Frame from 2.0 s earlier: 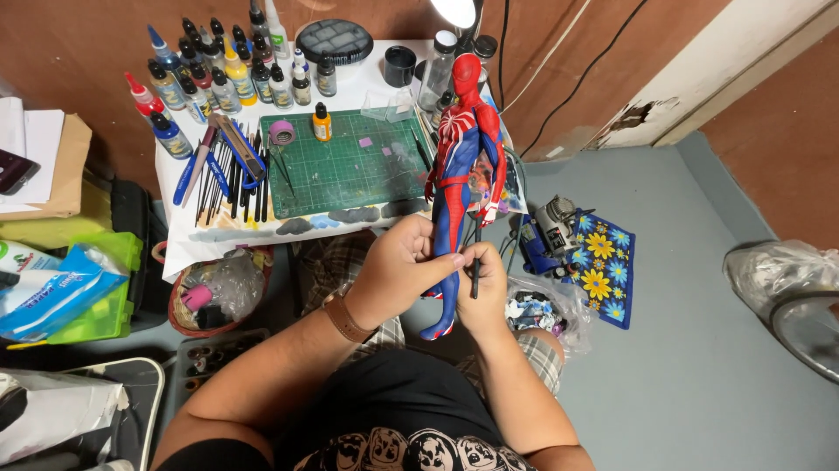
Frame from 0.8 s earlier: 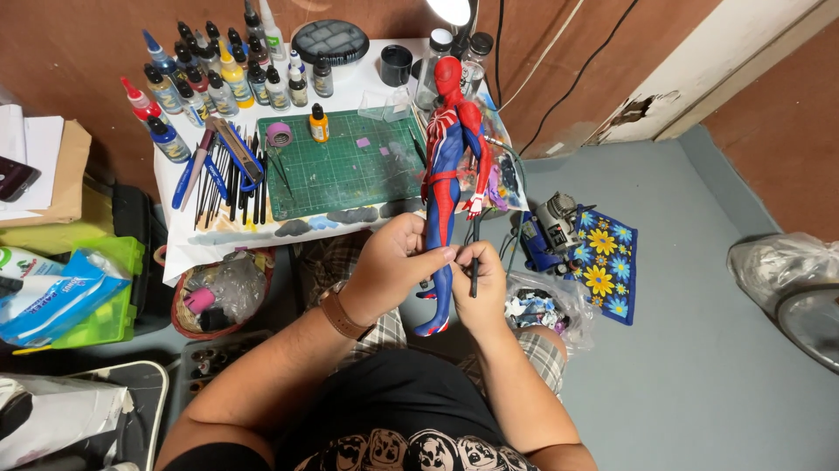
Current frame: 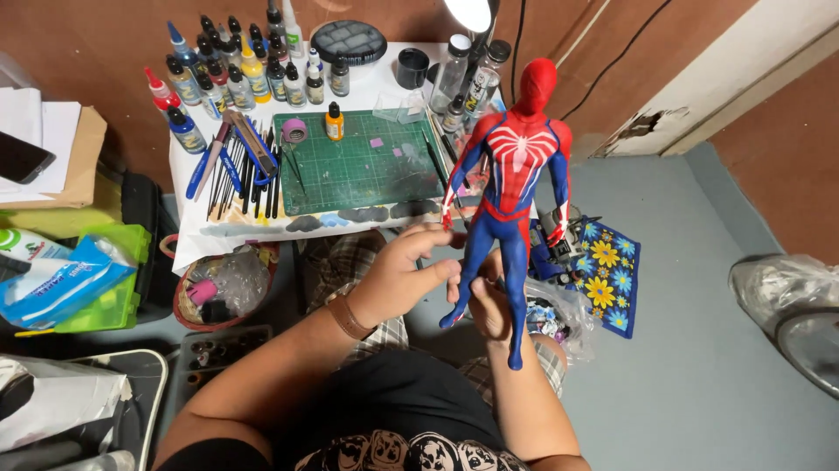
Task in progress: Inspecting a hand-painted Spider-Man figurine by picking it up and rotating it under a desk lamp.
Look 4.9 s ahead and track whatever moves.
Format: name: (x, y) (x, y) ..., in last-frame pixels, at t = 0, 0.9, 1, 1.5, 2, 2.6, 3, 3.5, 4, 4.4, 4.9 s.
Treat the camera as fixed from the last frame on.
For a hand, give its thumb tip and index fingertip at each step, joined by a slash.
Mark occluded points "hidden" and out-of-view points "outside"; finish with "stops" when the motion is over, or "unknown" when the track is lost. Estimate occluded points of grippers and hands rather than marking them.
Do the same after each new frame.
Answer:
red and blue Spider-Man figurine: (506, 207) (466, 202) (471, 201) (471, 198) (466, 195) stops
black paintbrush: (498, 274) (517, 271) (507, 274) (496, 277) (491, 278) stops
left hand: (458, 266)/(453, 242) (454, 257)/(435, 241) (461, 255)/(435, 241) (468, 271)/(449, 255) stops
right hand: (473, 279)/(488, 284) (499, 284)/(494, 254) (481, 279)/(488, 253) (471, 269)/(472, 252) (462, 268)/(462, 251) stops

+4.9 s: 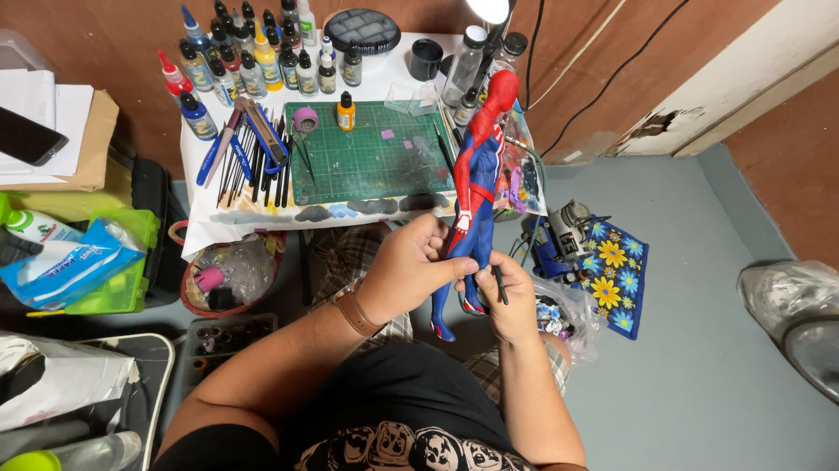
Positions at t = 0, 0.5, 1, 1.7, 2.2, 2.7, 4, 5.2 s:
red and blue Spider-Man figurine: (478, 195) (478, 195) (476, 193) (478, 196) (495, 185) (505, 180) (518, 133) (493, 96)
black paintbrush: (498, 276) (498, 276) (498, 276) (507, 269) (506, 278) (514, 284) (535, 243) (572, 166)
left hand: (474, 266)/(463, 247) (475, 265)/(463, 246) (474, 266)/(458, 246) (466, 245)/(449, 246) (488, 256)/(472, 243) (489, 250)/(474, 236) (531, 188)/(511, 182) (491, 104)/(494, 137)
right hand: (473, 268)/(472, 253) (474, 266)/(473, 251) (475, 269)/(474, 252) (483, 272)/(484, 255) (490, 275)/(482, 262) (496, 276)/(486, 264) (516, 230)/(494, 227) (549, 142)/(528, 144)

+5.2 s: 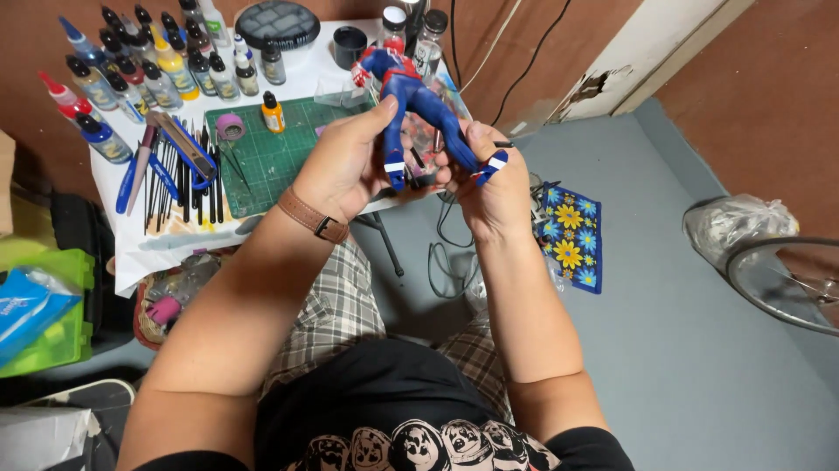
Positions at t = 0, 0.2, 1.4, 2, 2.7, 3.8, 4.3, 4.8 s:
red and blue Spider-Man figurine: (408, 85) (405, 84) (420, 71) (424, 61) (425, 66) (430, 65) (441, 66) (460, 82)
black paintbrush: (498, 144) (498, 144) (487, 158) (484, 174) (483, 180) stops
left hand: (404, 94)/(415, 126) (397, 100)/(407, 128) (393, 116)/(401, 129) (390, 131)/(407, 119) (386, 130)/(401, 105) (403, 146)/(407, 109) (413, 146)/(408, 110) (429, 169)/(422, 126)
right hand: (472, 124)/(454, 127) (471, 122)/(454, 126) (454, 152)/(460, 144) (437, 183)/(456, 161) (440, 189)/(462, 169) (448, 186)/(455, 174) (450, 179)/(461, 165) (439, 181)/(456, 175)

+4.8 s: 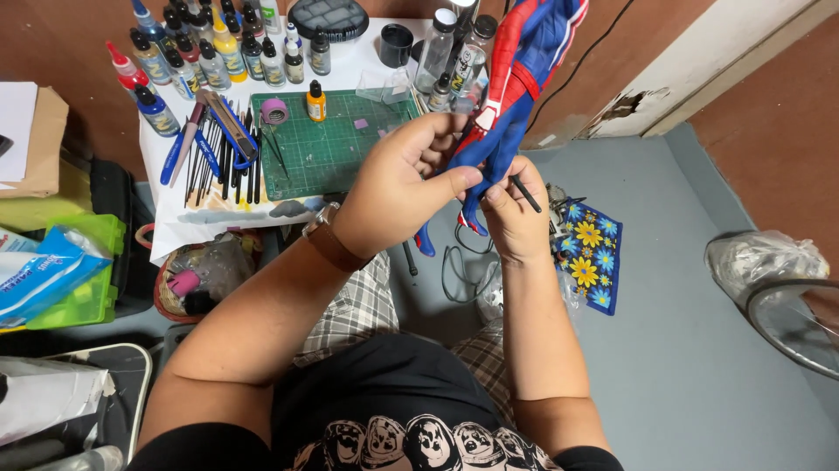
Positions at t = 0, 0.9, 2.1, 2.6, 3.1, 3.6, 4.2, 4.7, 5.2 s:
red and blue Spider-Man figurine: (515, 85) (398, 56) outside (122, 36) (117, 82) outside outside outside outside
black paintbrush: (520, 188) (503, 258) hidden hidden hidden hidden hidden hidden hidden
left hand: (475, 169)/(473, 126) (389, 114)/(402, 93) (185, 64)/(185, 33) (165, 104)/(162, 73) (152, 141)/(139, 102) outside outside outside outside
right hand: (480, 183)/(498, 178) (484, 238)/(489, 238) (516, 306)/(527, 307) (516, 302)/(526, 305) (516, 277)/(519, 280) (499, 280)/(501, 284) (498, 282)/(499, 285) stops

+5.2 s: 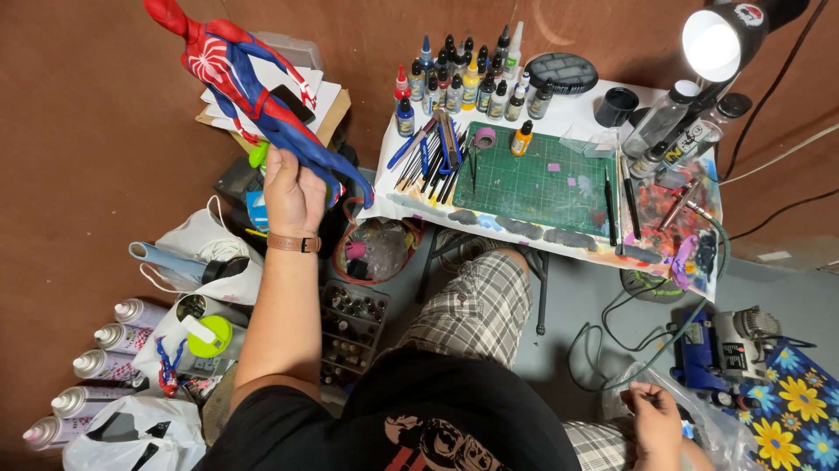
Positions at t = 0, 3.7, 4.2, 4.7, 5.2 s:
red and blue Spider-Man figurine: (267, 113) (436, 162) (434, 162) (437, 164) (383, 161)
left hand: (287, 147)/(283, 126) (424, 199)/(430, 174) (422, 199)/(429, 175) (426, 202)/(430, 173) (396, 195)/(400, 177)

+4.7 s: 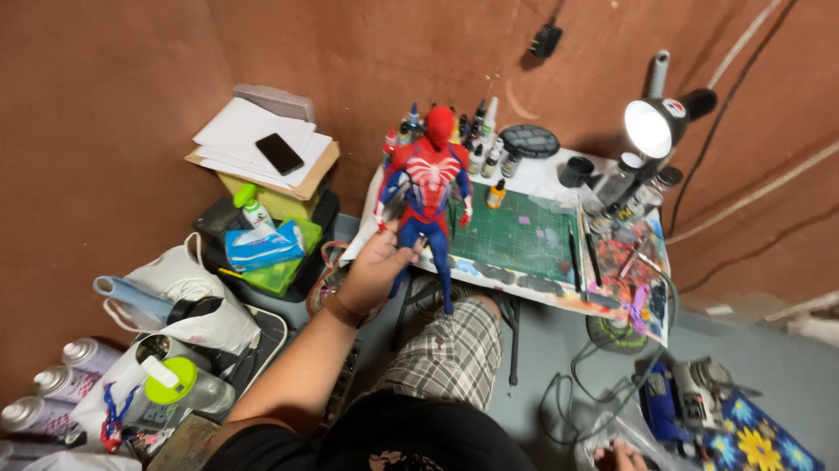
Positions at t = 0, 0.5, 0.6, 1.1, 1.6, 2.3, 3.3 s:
red and blue Spider-Man figurine: (425, 215) (375, 211) (390, 222) (393, 257) (406, 259) (422, 244) (425, 276)
black paintbrush: hidden (664, 405) (650, 371) (580, 251) stops
left hand: (414, 248)/(417, 223) (386, 242)/(390, 225) (398, 245)/(403, 242) (391, 283)/(397, 268) (399, 283)/(406, 267) (421, 266)/(433, 264) (413, 291)/(420, 273)
right hand: (611, 443)/(606, 444) (668, 419)/(676, 422) (646, 370)/(643, 365) (579, 262)/(579, 254) (575, 276)/(586, 265) (529, 382)/(529, 395) (443, 299)/(444, 283)

